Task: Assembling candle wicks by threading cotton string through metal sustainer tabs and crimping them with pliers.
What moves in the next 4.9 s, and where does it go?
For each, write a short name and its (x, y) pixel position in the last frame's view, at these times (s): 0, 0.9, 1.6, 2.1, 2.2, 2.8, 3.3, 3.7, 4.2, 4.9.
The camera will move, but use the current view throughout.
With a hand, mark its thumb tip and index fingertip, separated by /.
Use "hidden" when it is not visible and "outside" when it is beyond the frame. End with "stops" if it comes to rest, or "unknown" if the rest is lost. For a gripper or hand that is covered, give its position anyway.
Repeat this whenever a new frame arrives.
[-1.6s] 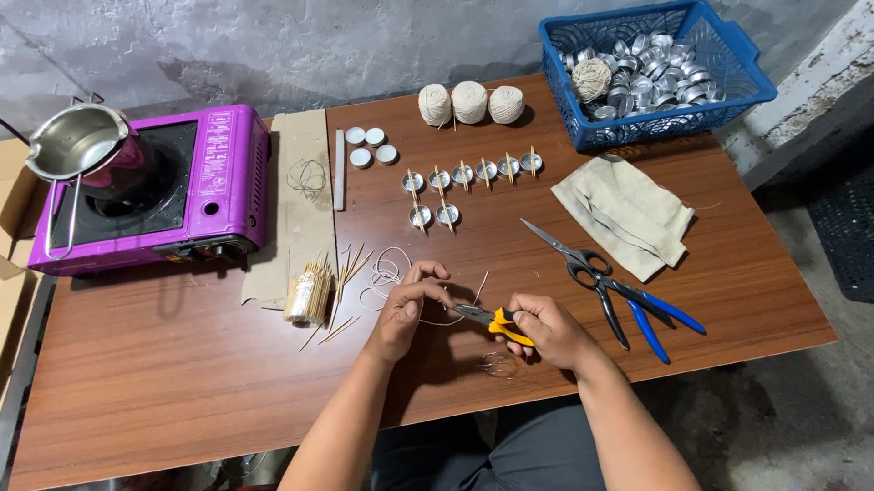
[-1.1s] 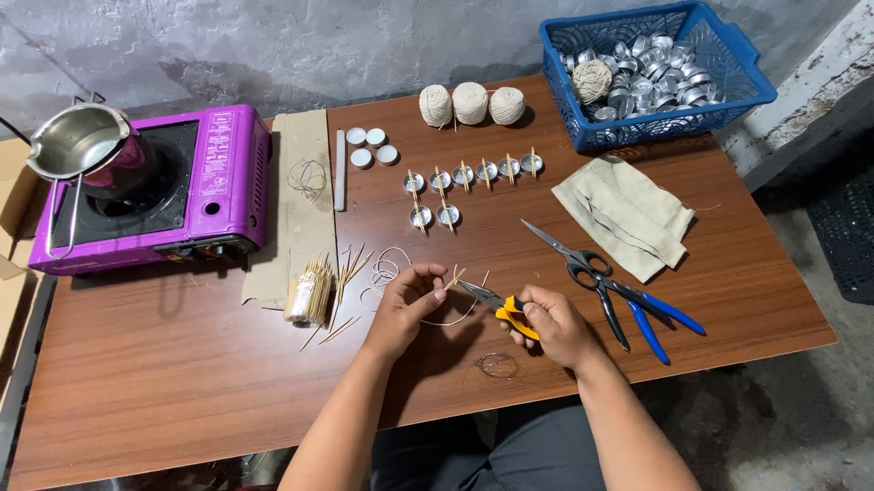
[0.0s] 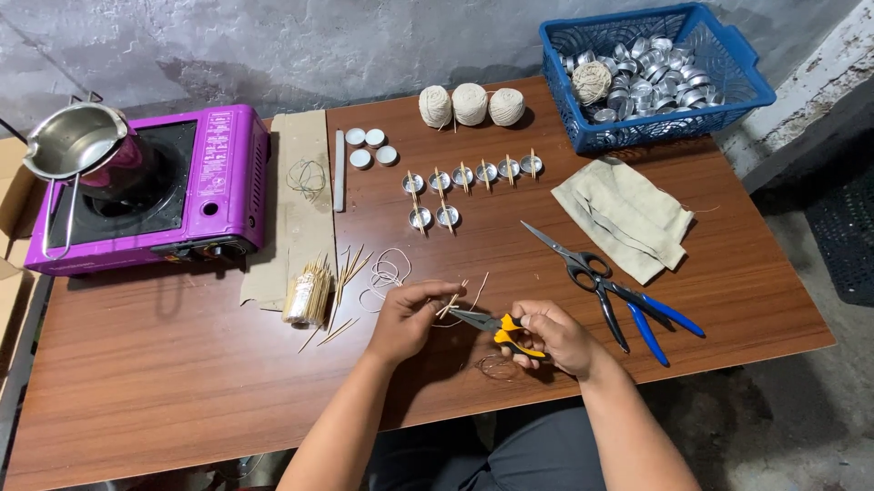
yellow-handled needle-nose pliers: (504, 329) (509, 315) (527, 277) (520, 277) (518, 277) (513, 271) stops
toothpick wick holder: (449, 304) (452, 288) (439, 281) (446, 281) (449, 284) (474, 303) (477, 303) (477, 307) (473, 298) (445, 278)
left hand: (447, 303)/(462, 289) (451, 299)/(452, 284) (442, 291)/(444, 283) (455, 297)/(450, 287) (459, 298)/(454, 288) (481, 320)/(478, 310) (479, 320)/(480, 312) (479, 320)/(480, 312) (475, 309)/(474, 301) (454, 292)/(454, 290)
right hand: (519, 321)/(518, 334) (524, 309)/(523, 323) (536, 294)/(539, 297) (523, 298)/(532, 294) (519, 302)/(529, 294) (498, 307)/(488, 296) (498, 309)/(486, 300) (497, 319)/(481, 310) (504, 324)/(490, 295) (494, 294)/(486, 283)

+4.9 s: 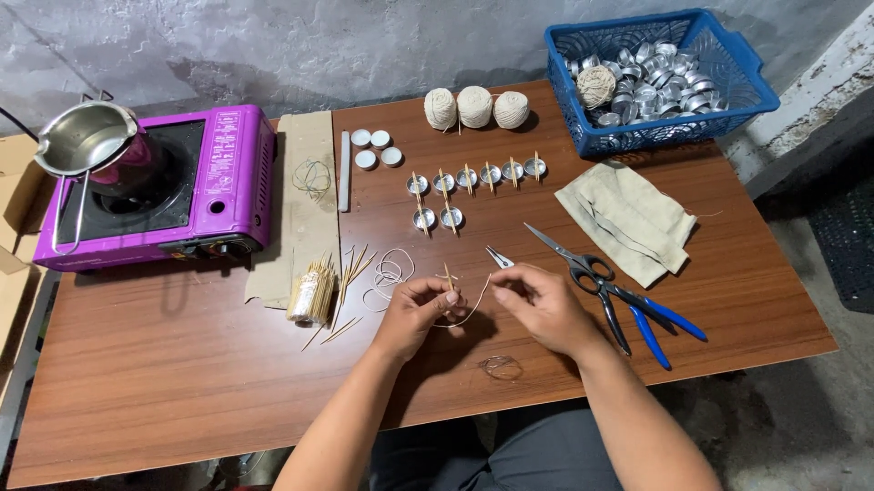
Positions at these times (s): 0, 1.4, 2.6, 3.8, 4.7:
toothpick wick holder: (449, 280) (471, 287) (468, 288) (448, 276) (452, 273)
left hand: (458, 293)/(458, 291) (476, 307)/(473, 302) (474, 303)/(470, 297) (462, 293)/(459, 291) (459, 293)/(456, 291)
right hand: (498, 296)/(490, 285) (473, 285)/(476, 292) (473, 286)/(467, 289) (465, 300)/(450, 282) (608, 119)/(611, 117)

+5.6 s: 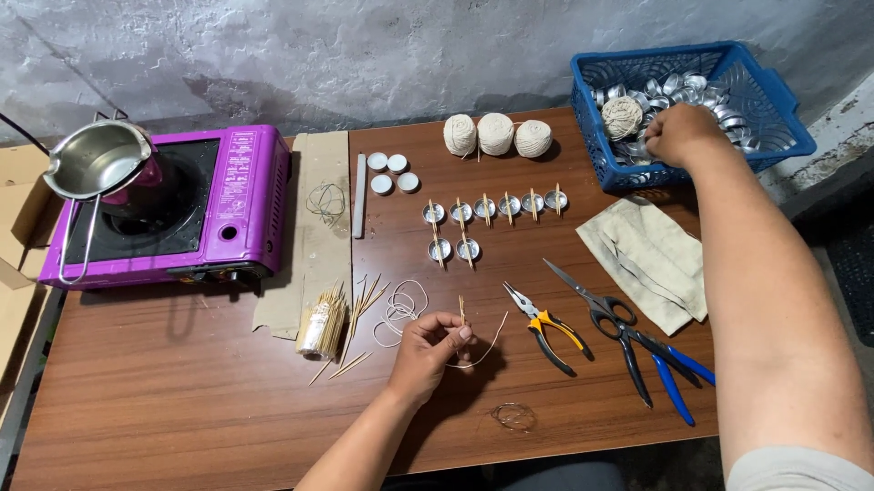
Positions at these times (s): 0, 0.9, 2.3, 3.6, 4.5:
toothpick wick holder: (462, 311) (462, 310) (447, 307) (494, 253) (494, 249)
right hand: (649, 147)/(645, 142) (674, 120)/(671, 114) (457, 341)/(450, 334) (497, 267)/(503, 278) (542, 330)/(539, 323)

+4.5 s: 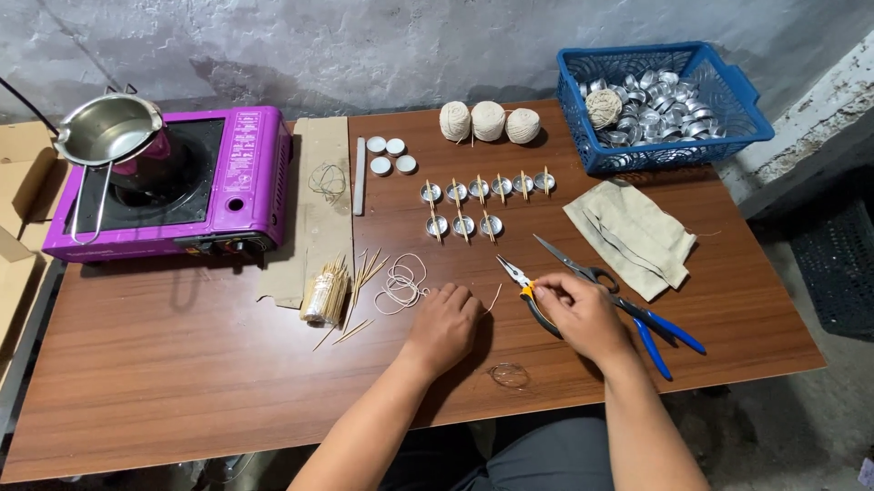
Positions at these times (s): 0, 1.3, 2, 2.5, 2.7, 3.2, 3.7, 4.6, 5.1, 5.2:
black-handled scissors: (582, 271) (582, 271) (582, 271) (582, 271) (582, 271) (582, 271) (579, 268) (544, 308) (524, 327) (524, 330)
left hand: (475, 316)/(470, 313) (491, 313)/(491, 292) (482, 315)/(478, 311) (479, 313)/(478, 306) (478, 314)/(478, 307) (474, 310)/(476, 302) (472, 309)/(475, 299) (469, 302)/(470, 297) stops
right hand: (539, 293)/(535, 288) (502, 294)/(503, 295) (499, 297)/(501, 295) (502, 296)/(505, 294) (503, 296)/(506, 298) (511, 289)/(511, 288) (586, 281)/(583, 259) (543, 338)/(534, 300) (537, 340)/(519, 340) (532, 339)/(515, 342)

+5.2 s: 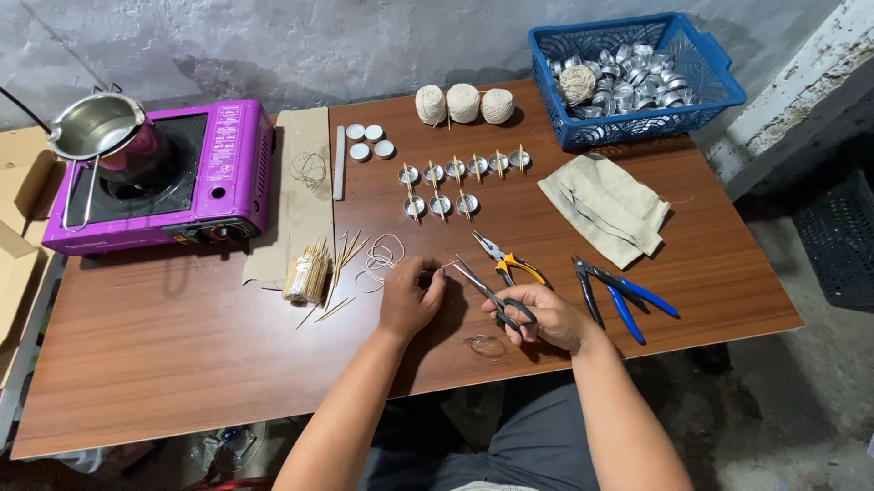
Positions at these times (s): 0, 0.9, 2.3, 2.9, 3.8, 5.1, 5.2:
black-handled scissors: (494, 299) (490, 303) (479, 267) (505, 270) (488, 301) (490, 274) (491, 275)
left hand: (441, 271)/(439, 270) (446, 276)/(444, 273) (460, 286)/(454, 278) (447, 278)/(444, 271) (449, 279)/(445, 271) (458, 288)/(456, 282) (461, 290)/(459, 283)
right hand: (500, 306)/(486, 311) (490, 326)/(482, 314) (468, 286)/(474, 269) (490, 285)/(493, 275) (481, 308)/(482, 325) (470, 294)/(474, 281) (471, 291)/(476, 281)

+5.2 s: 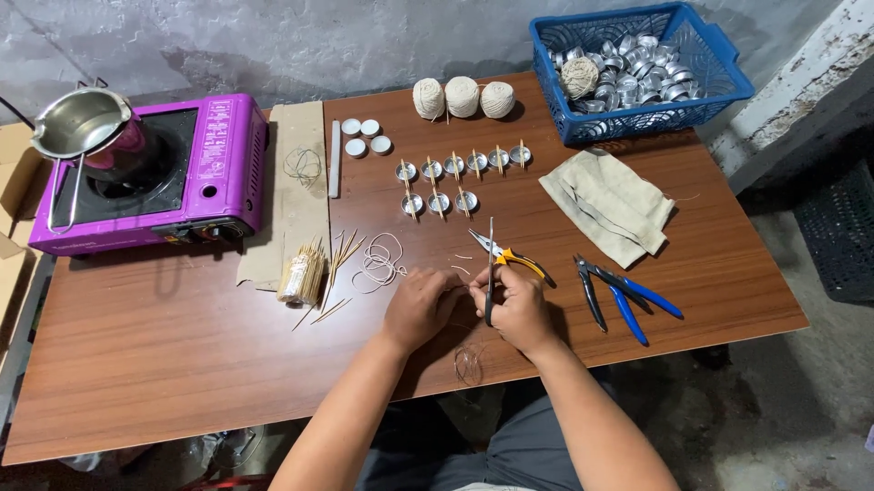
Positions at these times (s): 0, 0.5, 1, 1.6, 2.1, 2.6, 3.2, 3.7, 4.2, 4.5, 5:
black-handled scissors: (490, 276) (492, 276) (504, 272) (490, 300) (488, 304) (484, 307) (529, 265) (609, 208) (601, 212) (605, 217) (605, 217)
coil of thin wire: (467, 364) (467, 364) (467, 364) (467, 364) (467, 364) (467, 364) (467, 364) (467, 364) (467, 364) (467, 364) (469, 331)
left hand: (460, 291)/(457, 284) (457, 292)/(456, 285) (452, 283)/(455, 275) (437, 273)/(429, 268) (445, 275)/(435, 272) (444, 277)/(438, 274) (420, 274)/(419, 263) (426, 278)/(424, 265) (427, 278)/(424, 267) (425, 275)/(423, 268) (452, 296)/(448, 277)
right hand: (470, 293)/(475, 282) (467, 293)/(473, 278) (478, 286)/(484, 276) (485, 306)/(483, 324) (479, 311)/(481, 329) (468, 327)/(475, 330) (507, 282)/(513, 262) (611, 228)/(618, 214) (612, 232)/(608, 222) (532, 292)/(530, 260) (479, 319)/(477, 317)

